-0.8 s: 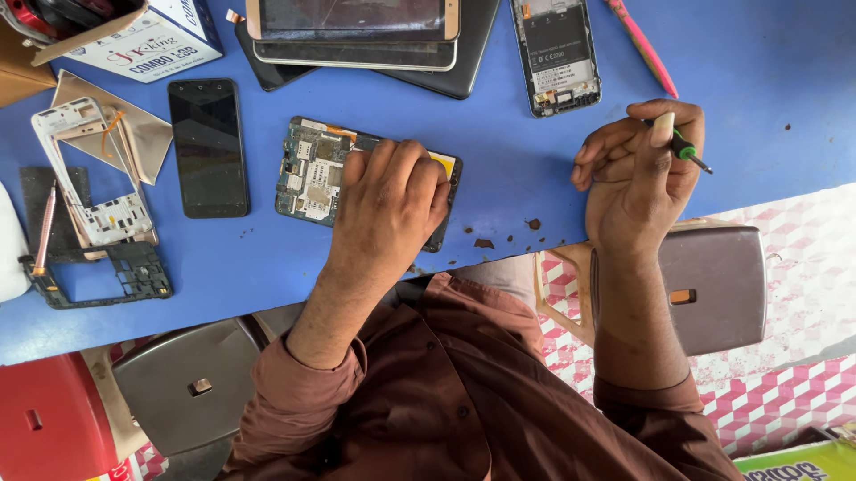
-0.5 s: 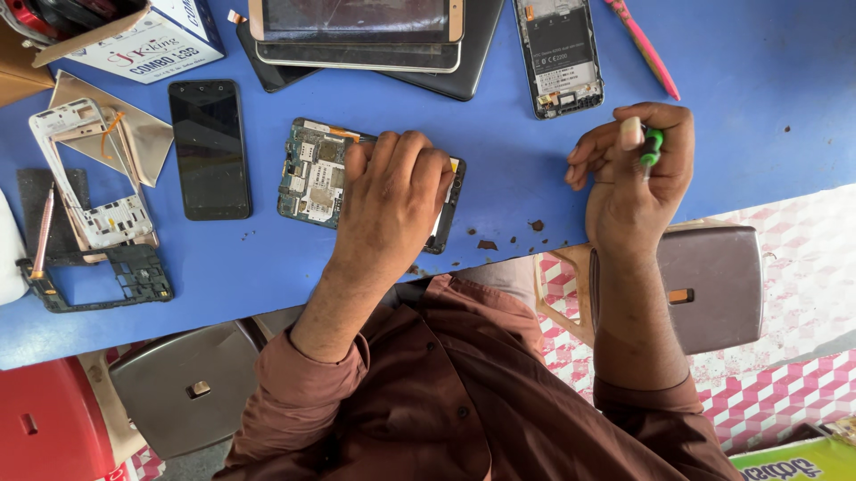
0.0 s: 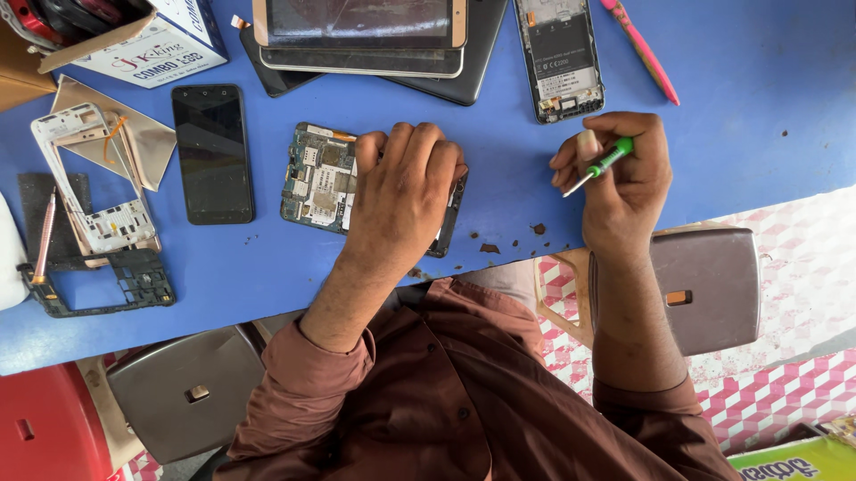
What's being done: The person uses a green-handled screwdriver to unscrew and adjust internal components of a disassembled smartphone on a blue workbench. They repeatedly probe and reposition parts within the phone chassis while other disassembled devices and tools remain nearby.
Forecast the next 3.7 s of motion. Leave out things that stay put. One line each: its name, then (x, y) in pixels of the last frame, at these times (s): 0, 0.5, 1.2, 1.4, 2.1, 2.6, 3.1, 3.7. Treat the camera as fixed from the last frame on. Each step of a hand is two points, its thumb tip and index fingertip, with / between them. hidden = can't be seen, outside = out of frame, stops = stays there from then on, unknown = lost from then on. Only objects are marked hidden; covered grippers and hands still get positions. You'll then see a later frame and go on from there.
green-handled screwdriver: (605, 163) (517, 213) (501, 199) (521, 171) (522, 179) (517, 175) (523, 166) (523, 167)
left hand: (466, 165)/(449, 164) (440, 186)/(433, 160) (411, 239)/(392, 229) (420, 250)/(396, 227) (428, 267)/(406, 227) (427, 261)/(407, 231) stops
right hand: (589, 134)/(594, 133) (497, 195)/(497, 191) (489, 183)/(483, 167) (512, 194)/(514, 144) (506, 170)/(508, 162) (492, 165)/(494, 165) (505, 154)/(506, 154) (488, 182)/(508, 166)

